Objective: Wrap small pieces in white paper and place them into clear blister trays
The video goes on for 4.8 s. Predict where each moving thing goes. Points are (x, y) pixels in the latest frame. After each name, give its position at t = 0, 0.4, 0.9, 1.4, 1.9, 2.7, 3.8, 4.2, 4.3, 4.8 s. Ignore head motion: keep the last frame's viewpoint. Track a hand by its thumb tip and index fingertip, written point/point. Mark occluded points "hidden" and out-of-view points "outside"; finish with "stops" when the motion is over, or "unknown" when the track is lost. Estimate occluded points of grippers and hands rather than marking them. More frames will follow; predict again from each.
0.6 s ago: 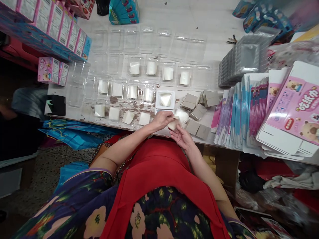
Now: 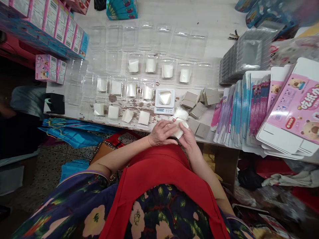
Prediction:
left hand: (177, 140)/(176, 128) (176, 129)/(174, 129) (175, 128)/(173, 128) (176, 129)/(174, 130) (174, 140)/(182, 122) (176, 141)/(178, 131) (176, 134)/(177, 132) (178, 135)/(179, 129) (178, 134)/(179, 130) (176, 131)/(175, 134)
right hand: (179, 123)/(177, 119) (175, 125)/(177, 118) (177, 124)/(176, 118) (176, 125)/(173, 118) (172, 131)/(171, 123) (177, 127)/(175, 118) (176, 123)/(181, 118) (188, 119)/(182, 118) (191, 120)/(182, 118) (184, 117)/(178, 117)

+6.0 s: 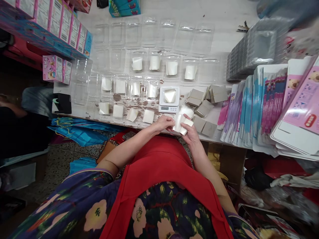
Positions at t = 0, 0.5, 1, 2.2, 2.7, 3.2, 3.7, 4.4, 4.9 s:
small stack of white paper squares: (170, 96) (170, 96) (170, 96) (170, 96) (170, 96) (170, 97) (143, 78) (117, 60) (115, 60)
small stack of white paper squares: (183, 126) (178, 129) (186, 131) (178, 131) (178, 130) (177, 128) (177, 126) (164, 116) (166, 103)
left hand: (176, 125)/(175, 126) (172, 126)/(172, 124) (168, 94)/(169, 95) (167, 91)/(169, 86) (168, 96)/(171, 91) (167, 96)/(170, 96) (141, 80)/(143, 78) (117, 59)/(115, 54) (165, 108)/(166, 101)
right hand: (182, 124)/(185, 115) (174, 129)/(178, 120) (182, 128)/(185, 121) (176, 129)/(179, 121) (177, 127)/(180, 121) (175, 123)/(178, 118) (175, 122)/(177, 116) (165, 110)/(164, 105) (178, 96)/(166, 95)

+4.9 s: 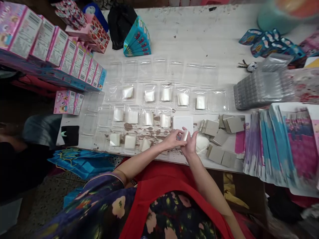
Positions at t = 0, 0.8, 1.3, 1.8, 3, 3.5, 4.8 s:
small stack of white paper squares: (185, 136) (185, 135) (183, 125) stops
loose bunch of white paper sheets: (201, 143) (201, 143) (201, 143) (201, 143) (205, 144) (206, 146) (209, 159)
left hand: (185, 142)/(183, 134) (185, 130)/(185, 130) (181, 121)/(182, 120) (200, 142)/(201, 140) (199, 146)/(200, 145) (201, 141)/(199, 141) (205, 157)/(199, 142)
right hand: (199, 130)/(184, 128) (198, 134)/(194, 129) (198, 154)/(195, 153) (200, 157)/(199, 157) (195, 152)/(193, 151) (207, 156)/(198, 157) (212, 153)/(208, 143)

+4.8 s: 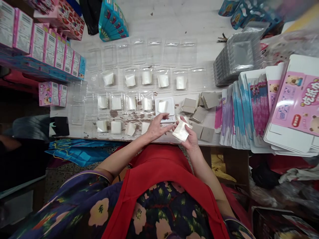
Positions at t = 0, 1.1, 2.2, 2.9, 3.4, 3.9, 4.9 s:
loose bunch of white paper sheets: (181, 131) (182, 120) (175, 126) (174, 139) (171, 129) stops
left hand: (175, 128)/(172, 117) (169, 126)/(167, 125) (172, 128)/(166, 119) (175, 145)/(181, 129) (164, 127)/(163, 124) (167, 129)/(168, 133) (169, 127)/(170, 120)
right hand: (184, 125)/(181, 117) (189, 112)/(187, 106) (176, 119)/(175, 111) (170, 135)/(167, 130) (170, 129)/(168, 117) (171, 125)/(168, 119) (169, 127)/(167, 120)

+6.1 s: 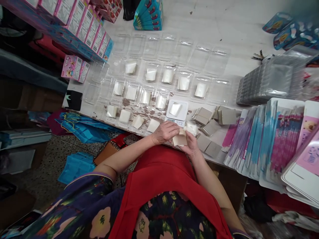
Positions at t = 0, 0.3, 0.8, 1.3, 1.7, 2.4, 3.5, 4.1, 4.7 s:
loose bunch of white paper sheets: (179, 139) (174, 136) (173, 134) (179, 143) (180, 143) (177, 142) (183, 135) (184, 134) (184, 139)
left hand: (178, 135)/(179, 134) (171, 128)/(172, 130) (165, 121)/(165, 122) (176, 105)/(176, 106) (171, 103)/(172, 102) (175, 137)/(175, 137) (183, 131)/(181, 132) (171, 115)/(170, 115) (168, 109)/(167, 109)
right hand: (183, 131)/(178, 128) (176, 133)/(173, 127) (169, 134)/(172, 131) (176, 137)/(178, 135) (180, 138)/(180, 135) (178, 136)/(178, 133) (185, 131)/(187, 127) (187, 128)/(187, 126) (186, 133)/(187, 130)

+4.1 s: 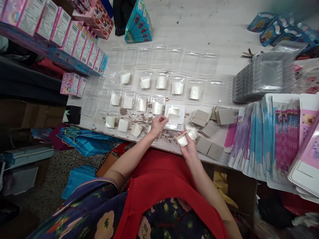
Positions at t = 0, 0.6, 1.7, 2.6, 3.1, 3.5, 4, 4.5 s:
left hand: (168, 120)/(167, 121) (165, 115)/(164, 114) (178, 134)/(178, 135) (176, 132)/(174, 134) (177, 130)/(173, 132) stops
right hand: (185, 132)/(185, 130) (185, 137)/(186, 134) (177, 136)/(180, 132) (186, 133)/(181, 131) (189, 131)/(181, 128) (188, 132)/(182, 129) (188, 131)/(181, 128) (186, 132)/(182, 129)

